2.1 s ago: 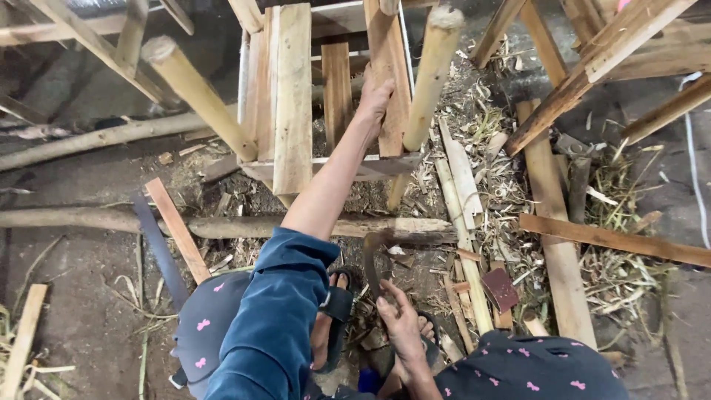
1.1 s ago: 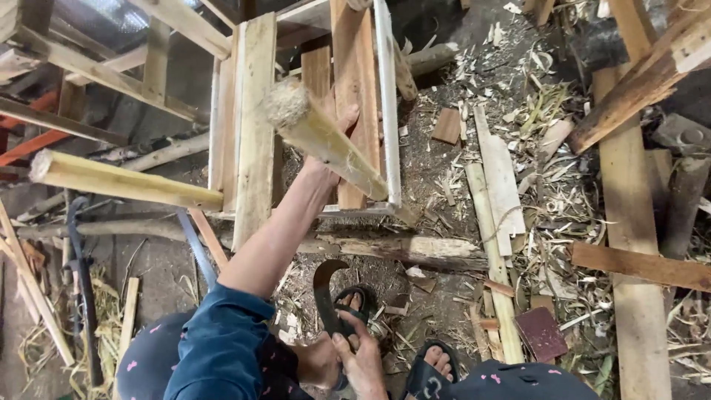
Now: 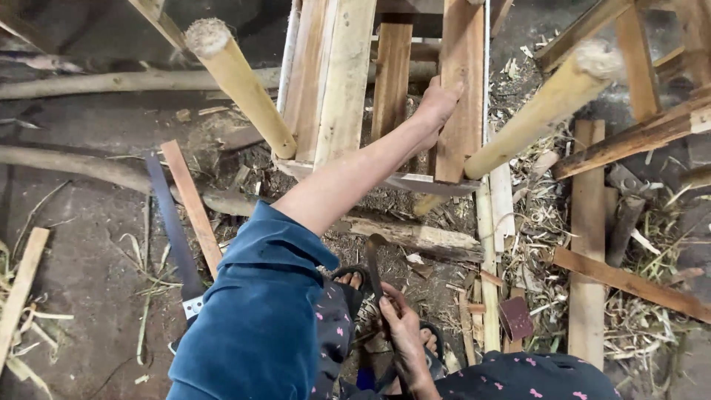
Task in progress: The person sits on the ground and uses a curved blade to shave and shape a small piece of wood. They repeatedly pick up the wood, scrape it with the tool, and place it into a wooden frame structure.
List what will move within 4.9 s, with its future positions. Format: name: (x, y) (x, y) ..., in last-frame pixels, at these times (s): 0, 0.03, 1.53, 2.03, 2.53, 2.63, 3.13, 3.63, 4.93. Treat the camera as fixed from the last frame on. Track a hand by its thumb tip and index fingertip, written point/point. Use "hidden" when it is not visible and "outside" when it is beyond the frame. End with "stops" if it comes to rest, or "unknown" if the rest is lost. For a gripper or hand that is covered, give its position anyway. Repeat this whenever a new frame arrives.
notched reddish wooden plank: (464, 78) (465, 77) (463, 93) (466, 93) (468, 88) (466, 88) (462, 106) (459, 111) (468, 104)
curved billhook blade: (378, 289) (378, 288) (382, 295) (385, 294) (381, 294) (381, 296) (375, 305) (380, 309) (383, 304)
left hand: (459, 84)/(444, 81) (458, 81)/(440, 80) (463, 83)/(457, 89) (474, 78)/(465, 86) (476, 66)/(458, 46) (453, 40)/(448, 38) (451, 38)/(442, 34) (451, 38)/(454, 40) (463, 47)/(467, 49)
right hand: (382, 300)/(380, 287) (382, 300)/(380, 286) (381, 307)/(380, 295) (382, 306)/(384, 296) (382, 306)/(381, 294) (381, 305)/(381, 296) (380, 319)/(380, 311) (385, 326)/(383, 315) (383, 315)/(385, 308)

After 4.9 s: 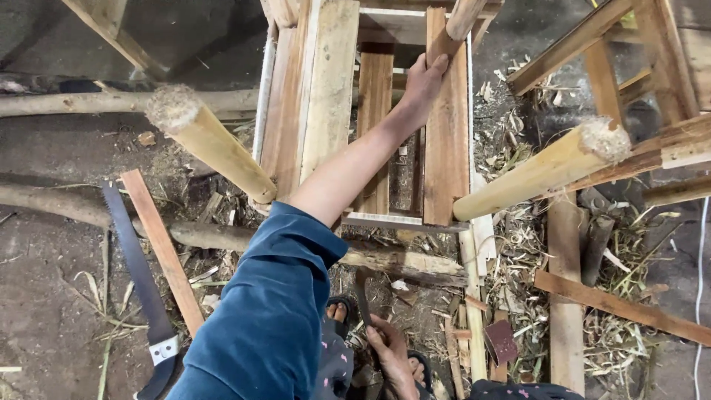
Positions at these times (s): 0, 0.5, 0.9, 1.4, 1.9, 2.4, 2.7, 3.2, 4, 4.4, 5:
notched reddish wooden plank: (448, 113) (447, 112) (448, 112) (446, 111) (445, 107) (442, 109) (444, 108) (428, 99) (246, 381) (349, 321) (448, 267)
curved billhook blade: (366, 318) (366, 317) (364, 316) (367, 312) (370, 312) (370, 312) (370, 312) (383, 310) outside outside outside
left hand: (443, 56)/(447, 55) (446, 54)/(444, 46) (453, 58)/(445, 47) (455, 60)/(445, 59) (454, 67)/(460, 69) (451, 70)/(454, 76) (452, 68)/(456, 81) (433, 41)/(441, 47) outside/(270, 280) (310, 351)/(349, 254) (475, 252)/(445, 160)
right hand: (366, 331)/(367, 321) (365, 329)/(369, 319) (363, 329)/(366, 317) (364, 325)/(367, 313) (367, 325)/(371, 313) (367, 324)/(370, 313) (367, 326)/(371, 314) (383, 322)/(377, 309) outside/(492, 382) outside outside

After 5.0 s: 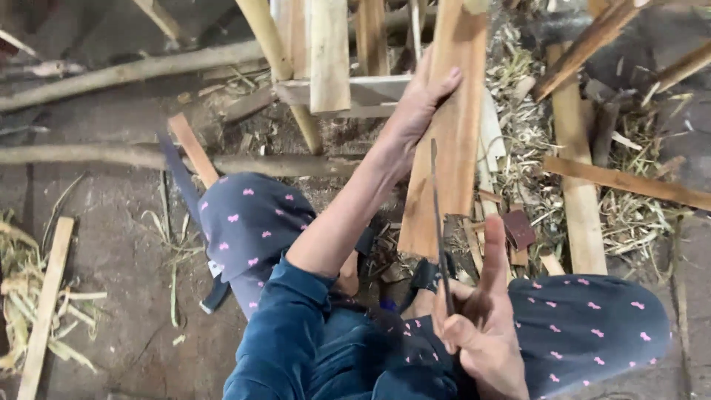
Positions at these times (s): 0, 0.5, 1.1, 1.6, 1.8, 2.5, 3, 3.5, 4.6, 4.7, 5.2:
notched reddish wooden plank: (450, 122) (432, 152) (444, 164) (440, 167) (436, 164) (423, 192) (397, 202) (378, 200) stops
curved billhook blade: (444, 267) (353, 284) (351, 281) (346, 279) (347, 275) (373, 264) (402, 216) (394, 221) (403, 213) (391, 217) (393, 215)
left hand: (461, 74)/(433, 42) (454, 110)/(455, 70) (464, 137)/(480, 115) (457, 139)/(469, 112) (453, 138)/(466, 113) (439, 168)/(457, 168) (403, 190)/(402, 195) (365, 170)/(368, 168) (362, 204)/(373, 196) stops
right hand: (435, 328)/(493, 219) (355, 330)/(420, 223) (351, 321)/(414, 220) (348, 317)/(404, 224) (348, 312)/(403, 225) (366, 295)/(423, 201) (400, 218)/(400, 183) (384, 225)/(387, 190) (386, 217)/(377, 194) (380, 218)/(376, 188) (384, 224)/(380, 188)

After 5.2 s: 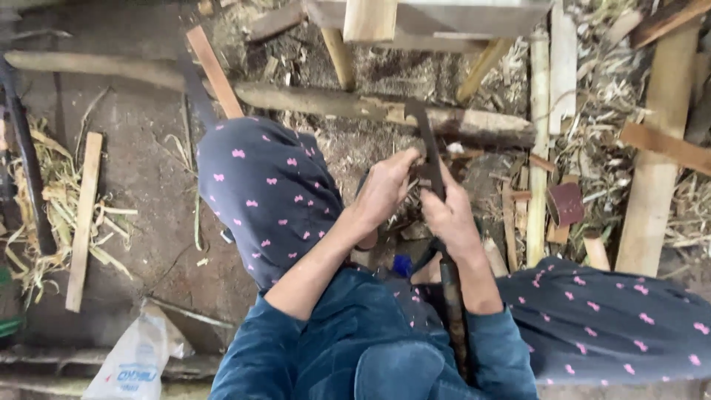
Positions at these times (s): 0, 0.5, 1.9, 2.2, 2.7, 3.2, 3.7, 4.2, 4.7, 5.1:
notched reddish wooden plank: (423, 172) (426, 178) (508, 168) (491, 148) (397, 230) (416, 237) (410, 201) (396, 183) (406, 246) (410, 254)
curved billhook blade: (438, 189) (443, 200) (695, 282) outside (554, 241) (544, 245) (577, 257) (571, 258) (541, 244) (536, 243)
left hand: (407, 171)/(420, 164) (403, 174)/(419, 165) (497, 208)/(503, 189) (533, 240)/(533, 194) (487, 223)/(474, 209) (454, 259)/(466, 214) (468, 216)/(448, 197) (448, 197)/(447, 198) (455, 261)/(458, 221) (453, 273)/(466, 223)
right hand: (426, 198)/(427, 156) (430, 206)/(427, 166) (599, 320)/(656, 242) outside/(705, 243) (568, 263)/(568, 183) (556, 269)/(570, 186) (601, 271)/(546, 221) (597, 270)/(551, 231) (555, 264)/(564, 189) (548, 262)/(557, 190)

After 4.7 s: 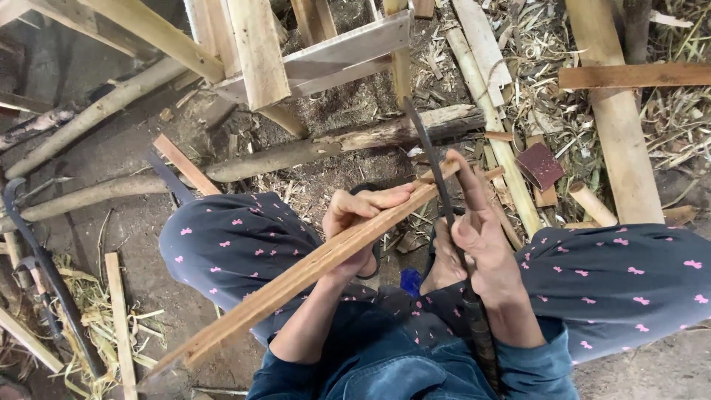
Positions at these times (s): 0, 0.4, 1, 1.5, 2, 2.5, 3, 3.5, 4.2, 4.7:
notched reddish wooden plank: (328, 258) (333, 264) (283, 3) outside outside outside outside outside outside outside
curved billhook blade: (449, 211) (449, 211) (523, 162) (495, 160) (487, 160) (481, 161) (468, 162) (445, 161) (372, 197) (375, 204)
left hand: (372, 256)/(374, 217) (375, 268)/(380, 217) (295, 14)/(283, 4) outside outside outside outside outside outside outside
right hand: (460, 227)/(455, 153) (457, 226)/(457, 154) (516, 191)/(511, 155) (491, 180)/(480, 160) (483, 180)/(474, 160) (477, 178)/(470, 162) (466, 178)/(459, 160) (441, 179)/(438, 163) (379, 213)/(379, 191) (386, 216)/(383, 197)

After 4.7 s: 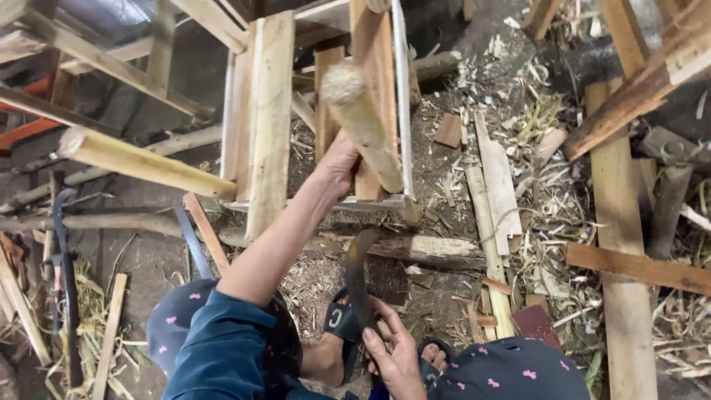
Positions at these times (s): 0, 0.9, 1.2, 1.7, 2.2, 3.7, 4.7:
notched reddish wooden plank: (375, 89) (377, 74) (381, 73) (385, 68) (385, 69) (240, 339) outside
curved billhook blade: (361, 309) (384, 296) (372, 301) (375, 302) (376, 305) (458, 396) outside
left hand: (395, 124)/(364, 77) (405, 116)/(360, 60) (408, 116)/(365, 63) (374, 78)/(362, 61) (371, 82)/(364, 68) (234, 332)/(266, 266) outside
right hand: (366, 330)/(373, 298) (377, 317)/(393, 291) (362, 320)/(380, 296) (367, 323)/(387, 295) (368, 323)/(386, 295) outside/(436, 375) outside

